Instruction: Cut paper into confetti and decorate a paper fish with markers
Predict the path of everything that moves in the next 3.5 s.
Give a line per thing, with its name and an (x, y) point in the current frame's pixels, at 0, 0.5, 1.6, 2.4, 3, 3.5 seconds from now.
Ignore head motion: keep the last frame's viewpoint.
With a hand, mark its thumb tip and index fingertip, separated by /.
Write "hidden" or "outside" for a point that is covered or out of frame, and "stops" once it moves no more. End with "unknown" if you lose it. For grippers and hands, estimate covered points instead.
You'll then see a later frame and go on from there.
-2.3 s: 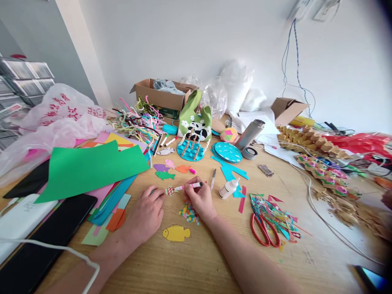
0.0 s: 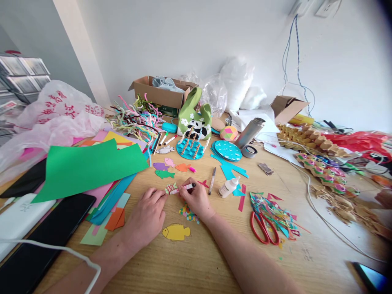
white marker with pink tip and black end: (185, 188) (185, 188) (185, 188) (195, 181) (184, 185) (183, 187)
right hand: (179, 187)/(182, 190) (179, 187)/(182, 190) (179, 187)/(183, 190) (191, 178)/(193, 183) (181, 184)/(180, 185) (180, 186)/(179, 188)

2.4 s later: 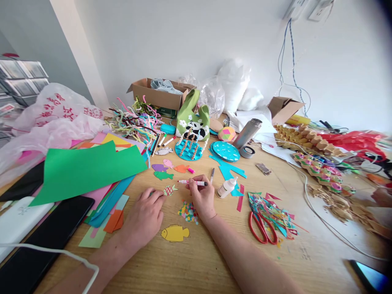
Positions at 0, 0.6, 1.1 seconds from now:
white marker with pink tip and black end: (194, 182) (182, 186) (181, 188)
right hand: (190, 179)/(191, 184) (179, 185)/(179, 186) (179, 187)/(178, 189)

